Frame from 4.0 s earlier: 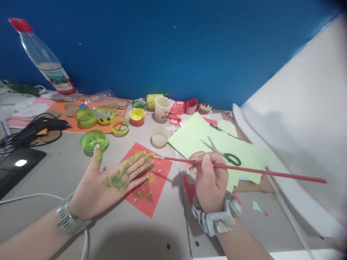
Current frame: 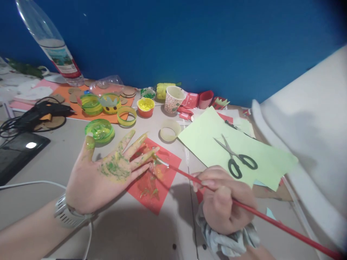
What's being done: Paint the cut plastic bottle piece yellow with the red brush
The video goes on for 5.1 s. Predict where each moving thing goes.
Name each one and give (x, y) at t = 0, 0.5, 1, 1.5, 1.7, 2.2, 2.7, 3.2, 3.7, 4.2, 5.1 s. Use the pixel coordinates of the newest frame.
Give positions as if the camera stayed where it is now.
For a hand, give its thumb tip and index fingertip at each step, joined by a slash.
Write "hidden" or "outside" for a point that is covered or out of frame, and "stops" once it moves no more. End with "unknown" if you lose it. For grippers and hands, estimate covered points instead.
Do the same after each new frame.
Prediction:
long red paintbrush: hidden hidden (220, 189) (224, 184) (223, 187) (226, 186) (227, 182) (208, 160) (227, 169) (227, 173) (217, 179)
left hand: (100, 133)/(132, 131) (100, 132)/(133, 132) (98, 132)/(131, 132) (102, 133)/(133, 133) (102, 133)/(134, 134) (101, 134)/(135, 136) (105, 134)/(139, 135) (141, 192)/(145, 163) (142, 218)/(150, 159) (141, 234)/(148, 154) (142, 224)/(148, 158)

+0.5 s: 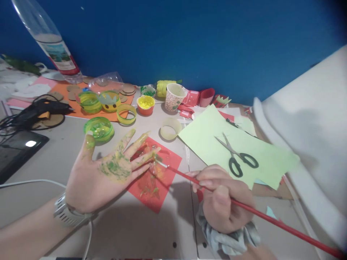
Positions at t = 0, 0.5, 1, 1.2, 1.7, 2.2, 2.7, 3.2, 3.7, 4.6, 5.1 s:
long red paintbrush: hidden (223, 188) (226, 184) (226, 186) (229, 185) (230, 182) (209, 159) (230, 168) (229, 172) (220, 178) (215, 179)
left hand: (99, 130)/(133, 130) (97, 131)/(131, 130) (101, 131)/(133, 131) (101, 131)/(135, 132) (100, 132)/(135, 134) (104, 132)/(139, 134) (142, 191)/(145, 162) (143, 217)/(150, 158) (142, 233)/(149, 153) (143, 223)/(148, 156) (142, 236)/(147, 164)

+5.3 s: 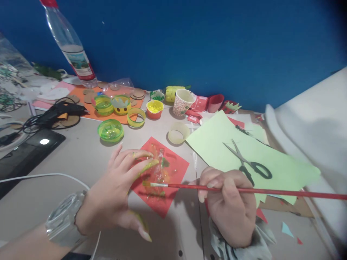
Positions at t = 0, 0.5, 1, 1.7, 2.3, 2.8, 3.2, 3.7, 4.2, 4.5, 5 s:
long red paintbrush: (223, 189) (227, 184) (229, 187) (226, 186) (225, 187) (222, 186) (218, 190) (221, 188) (219, 181) (218, 180) (218, 174)
left hand: (152, 236)/(157, 165) (151, 237)/(155, 168) (153, 231)/(157, 166) (154, 229)/(157, 162) (154, 230)/(157, 160) (153, 227)/(158, 161) (159, 230)/(156, 173) (161, 227)/(155, 180) (160, 230)/(158, 182) stops
right hand: (230, 173)/(218, 186) (231, 171)/(220, 180) (234, 176)/(224, 183) (229, 175)/(219, 184) (227, 174)/(217, 183) (225, 174)/(215, 184) (223, 183)/(214, 185) (223, 178)/(211, 183) (221, 169)/(212, 180) (219, 169)/(210, 179) (216, 163)/(208, 174)

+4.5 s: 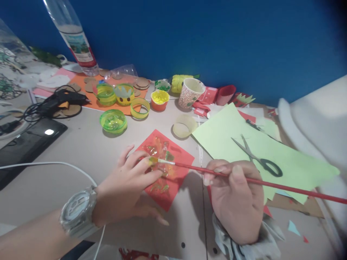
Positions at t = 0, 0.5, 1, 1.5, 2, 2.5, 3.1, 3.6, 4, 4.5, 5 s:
right hand: (232, 165)/(222, 175) (228, 159)/(218, 170) (223, 160)/(214, 171) (222, 162)/(213, 170) (233, 164)/(224, 174) (233, 162)/(221, 172) (235, 164)/(225, 174) (232, 165)/(221, 174) (231, 165)/(221, 174) (233, 164)/(224, 175) (230, 163)/(221, 174)

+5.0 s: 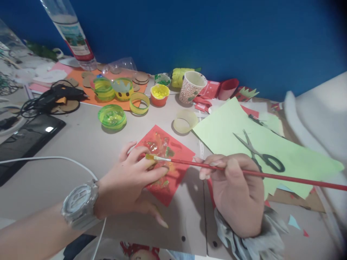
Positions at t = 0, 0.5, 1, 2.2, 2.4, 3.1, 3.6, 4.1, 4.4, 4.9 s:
long red paintbrush: (228, 170) (245, 169) (236, 180) hidden hidden (241, 198) (247, 206) (233, 204) (224, 203) (222, 201)
left hand: (164, 218)/(166, 173) (162, 240)/(169, 183) unknown
right hand: (232, 157)/(223, 168) (248, 155)/(241, 169) (240, 165)/(230, 174) unknown

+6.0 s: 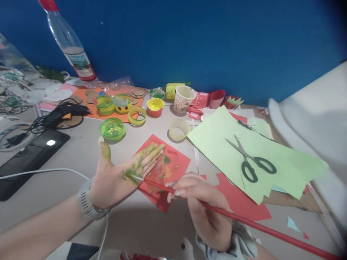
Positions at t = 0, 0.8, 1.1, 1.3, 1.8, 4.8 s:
long red paintbrush: (200, 204) (281, 162) (275, 182) (261, 180) (258, 172) (204, 173)
pale translucent plastic bottle ring: (178, 131) (178, 131) (181, 130) (180, 128) (178, 125) (156, 141)
left hand: (103, 139)/(157, 146) (182, 160)/(179, 133) (183, 159)/(180, 130) unknown
right hand: (189, 195)/(180, 205) (276, 151)/(238, 155) (241, 160)/(226, 157) (225, 158)/(215, 156) (230, 152)/(217, 151) (193, 167)/(178, 162)

